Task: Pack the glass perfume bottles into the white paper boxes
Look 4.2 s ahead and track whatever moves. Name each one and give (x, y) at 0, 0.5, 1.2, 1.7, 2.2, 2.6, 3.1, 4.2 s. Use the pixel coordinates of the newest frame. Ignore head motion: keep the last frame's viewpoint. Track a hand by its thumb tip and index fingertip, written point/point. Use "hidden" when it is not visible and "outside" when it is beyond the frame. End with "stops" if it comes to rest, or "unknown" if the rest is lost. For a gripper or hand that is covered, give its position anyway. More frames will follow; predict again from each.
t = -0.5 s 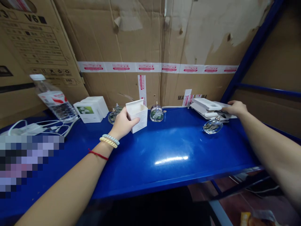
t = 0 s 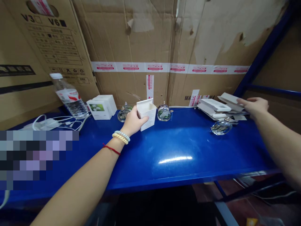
white cardboard box insert with notch: (231, 102) (211, 105) (169, 111) (163, 112) (162, 113) (163, 114) (164, 119) (168, 114)
left hand: (147, 118)/(143, 110) (148, 118)/(140, 105) (162, 129)/(154, 103) (157, 114)/(150, 104) (158, 115)/(153, 102) (159, 115)/(154, 105) (161, 118)/(151, 102) (167, 120)/(161, 110)

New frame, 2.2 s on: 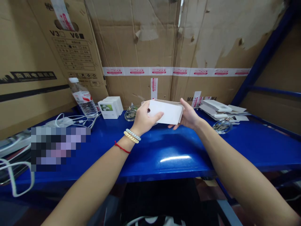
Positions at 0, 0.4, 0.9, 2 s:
white cardboard box insert with notch: (165, 112) (166, 113) (167, 117) (171, 113)
left hand: (162, 113)/(157, 102) (163, 114)/(158, 104) (164, 116)/(155, 102) (170, 118)/(165, 109)
right hand: (178, 100)/(163, 109) (176, 106)/(165, 108) (172, 110)/(170, 106) (175, 113)/(172, 107)

